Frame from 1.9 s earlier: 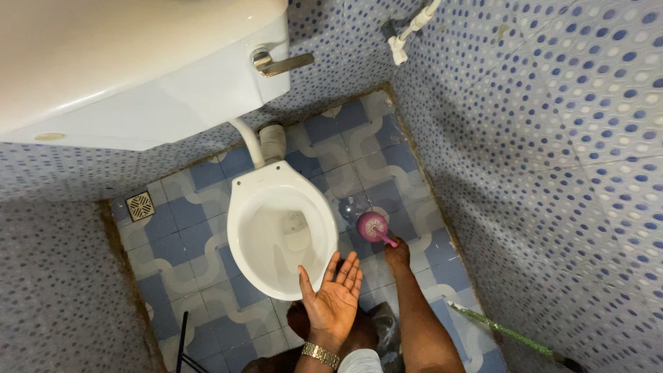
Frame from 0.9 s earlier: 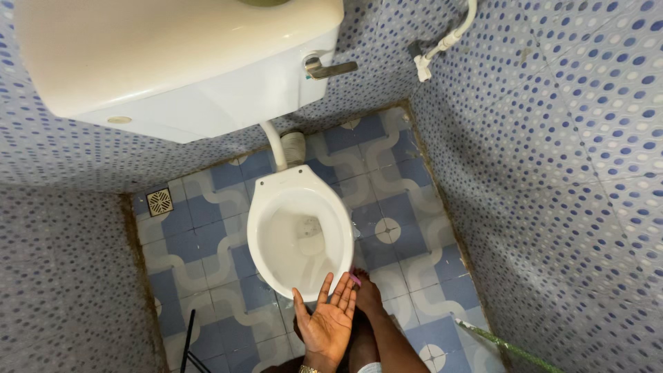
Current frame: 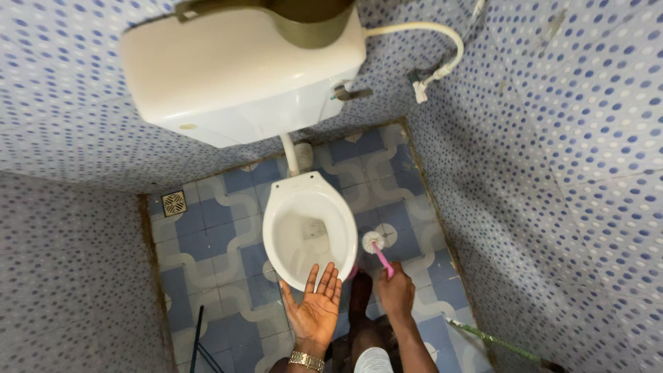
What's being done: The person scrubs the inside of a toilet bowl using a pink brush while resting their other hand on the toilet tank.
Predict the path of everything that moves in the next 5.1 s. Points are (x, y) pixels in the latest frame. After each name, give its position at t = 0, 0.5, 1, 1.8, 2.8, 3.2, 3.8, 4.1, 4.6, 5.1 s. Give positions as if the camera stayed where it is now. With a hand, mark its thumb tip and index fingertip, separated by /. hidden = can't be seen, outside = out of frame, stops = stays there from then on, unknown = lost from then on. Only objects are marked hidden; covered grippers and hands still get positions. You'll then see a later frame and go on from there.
pink toilet brush with white bristles: (381, 258) (368, 262) (341, 257) (322, 230) (319, 251) (320, 234) (316, 245) (312, 264) (320, 218) (298, 259)
left hand: (279, 282)/(319, 263) (279, 267)/(305, 255) (283, 266)/(295, 255) (273, 249)/(267, 233) (242, 71)/outside (239, 82)/outside (240, 79)/outside (241, 77)/outside (235, 79)/outside (238, 82)/outside
right hand: (385, 269)/(388, 266) (383, 285)/(385, 272) (353, 266)/(352, 262) (330, 248)/(333, 243) (325, 268)/(330, 266) (331, 247)/(334, 248) (323, 254)/(325, 251) (322, 277)/(325, 271) (323, 233)/(320, 233) (310, 285)/(310, 275)

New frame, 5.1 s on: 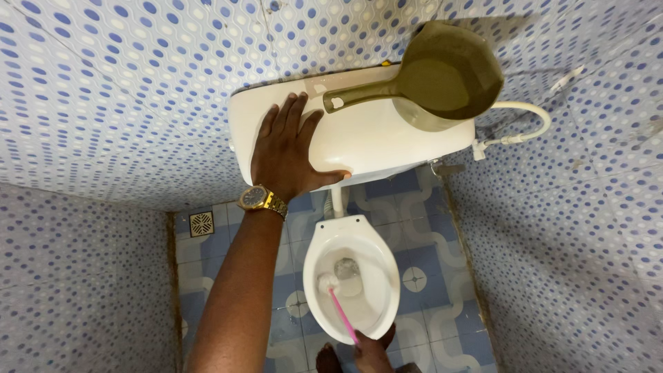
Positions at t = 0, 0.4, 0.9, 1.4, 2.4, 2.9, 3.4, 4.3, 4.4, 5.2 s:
pink toilet brush with white bristles: (341, 309) (395, 289) (378, 332) (346, 274) (339, 314) (386, 275) (391, 285) (365, 273) (354, 272) (385, 317)
left hand: (348, 177)/(315, 111) (346, 177)/(313, 112) (348, 175)/(315, 111) (347, 165)/(314, 112) (299, 136)/(308, 135) (323, 138)/(314, 115) (324, 139)/(313, 108) (321, 139)/(310, 108) (322, 139)/(311, 109) (337, 147)/(311, 110)
right hand: (355, 336)/(353, 326) (425, 312)/(418, 299) (394, 358)/(388, 338) (347, 290)/(347, 280) (341, 349)/(341, 328) (410, 296)/(400, 283) (419, 321)/(411, 300) (366, 284)/(361, 282) (356, 287)/(350, 286) (401, 350)/(395, 328)

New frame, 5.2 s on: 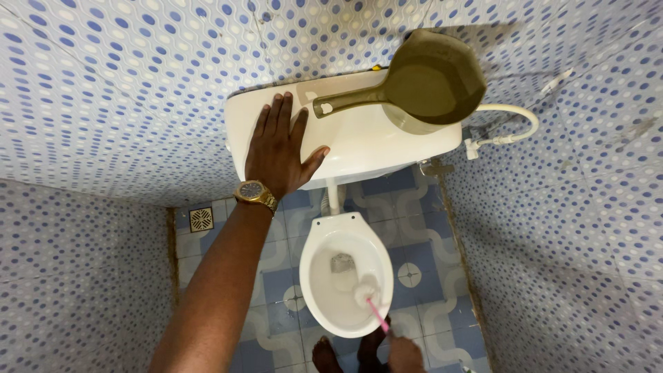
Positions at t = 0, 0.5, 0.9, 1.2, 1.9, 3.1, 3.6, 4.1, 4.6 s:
pink toilet brush with white bristles: (377, 314) (332, 309) (387, 292) (368, 259) (339, 311) (339, 319) (377, 268) (376, 264) (360, 312)
right hand: (392, 346)/(386, 324) (341, 344)/(338, 324) (418, 317)/(405, 304) (385, 275)/(383, 271) (349, 332)/(348, 319) (348, 338)/(346, 334) (399, 293)/(395, 282) (400, 286)/(394, 275) (371, 335)/(368, 325)

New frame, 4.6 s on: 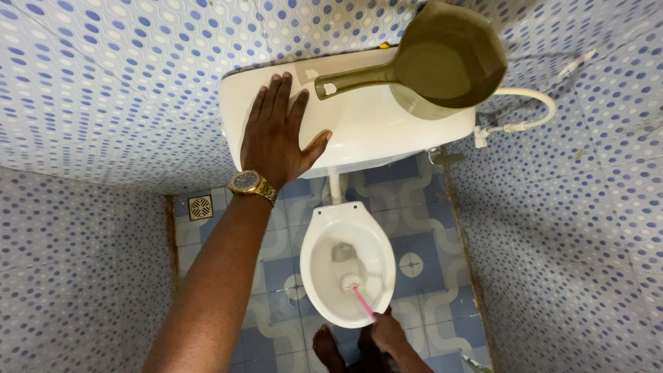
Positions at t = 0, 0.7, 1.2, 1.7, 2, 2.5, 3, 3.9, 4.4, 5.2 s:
pink toilet brush with white bristles: (363, 301) (338, 265) (354, 268) (353, 289) (352, 312) (349, 277) (360, 272) (344, 277) (342, 268) (376, 257)
right hand: (374, 325)/(371, 314) (340, 285)/(342, 278) (364, 280)/(362, 276) (361, 308)/(358, 297) (362, 314)/(359, 304) (353, 290)/(352, 281) (366, 290)/(362, 290) (351, 297)/(350, 299) (342, 285)/(340, 285) (405, 285)/(396, 268)

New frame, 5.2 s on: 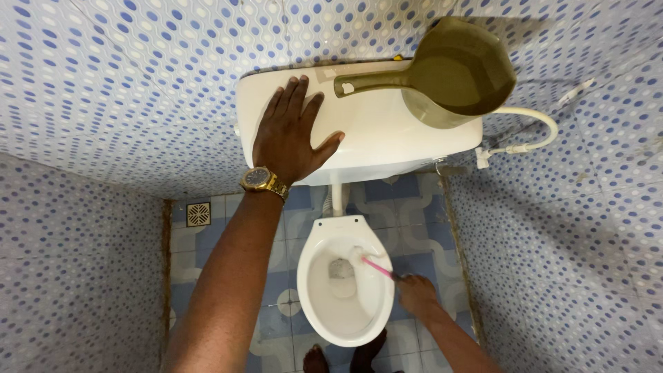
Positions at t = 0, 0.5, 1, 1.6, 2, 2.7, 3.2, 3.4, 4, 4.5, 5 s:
pink toilet brush with white bristles: (377, 266) (387, 287) (335, 291) (352, 271) (335, 327) (360, 276) (327, 307) (347, 337) (329, 287) (390, 321) (360, 257)
right hand: (406, 296)/(397, 278) (414, 315)/(408, 305) (344, 309)/(341, 306) (355, 283)/(358, 289) (338, 336)/(335, 329) (364, 288)/(361, 288) (332, 329)/(328, 324) (349, 345)/(346, 341) (338, 310)/(335, 302) (423, 347)/(411, 335) (376, 271)/(377, 271)

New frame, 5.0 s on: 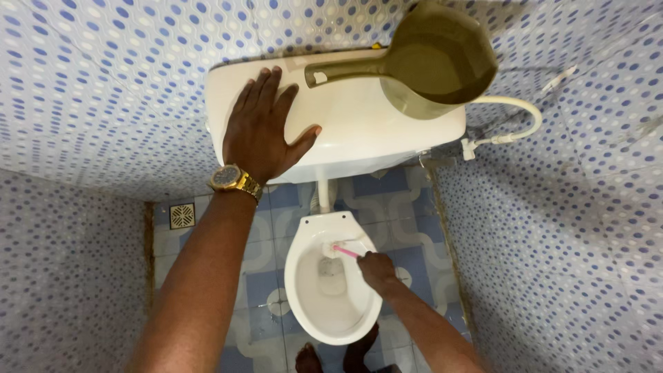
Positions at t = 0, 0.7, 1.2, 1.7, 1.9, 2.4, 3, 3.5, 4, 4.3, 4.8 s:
pink toilet brush with white bristles: (348, 253) (319, 307) (361, 330) (361, 260) (367, 301) (318, 288) (318, 305) (368, 290) (335, 275) (340, 273) (340, 312)
right hand: (365, 266)/(366, 266) (324, 323)/(321, 310) (379, 344)/(372, 328) (386, 286)/(378, 273) (392, 329)/(385, 318) (324, 308)/(324, 297) (326, 333)/(324, 318) (395, 311)/(388, 299) (352, 291)/(349, 289) (346, 285)/(347, 283) (350, 332)/(346, 328)

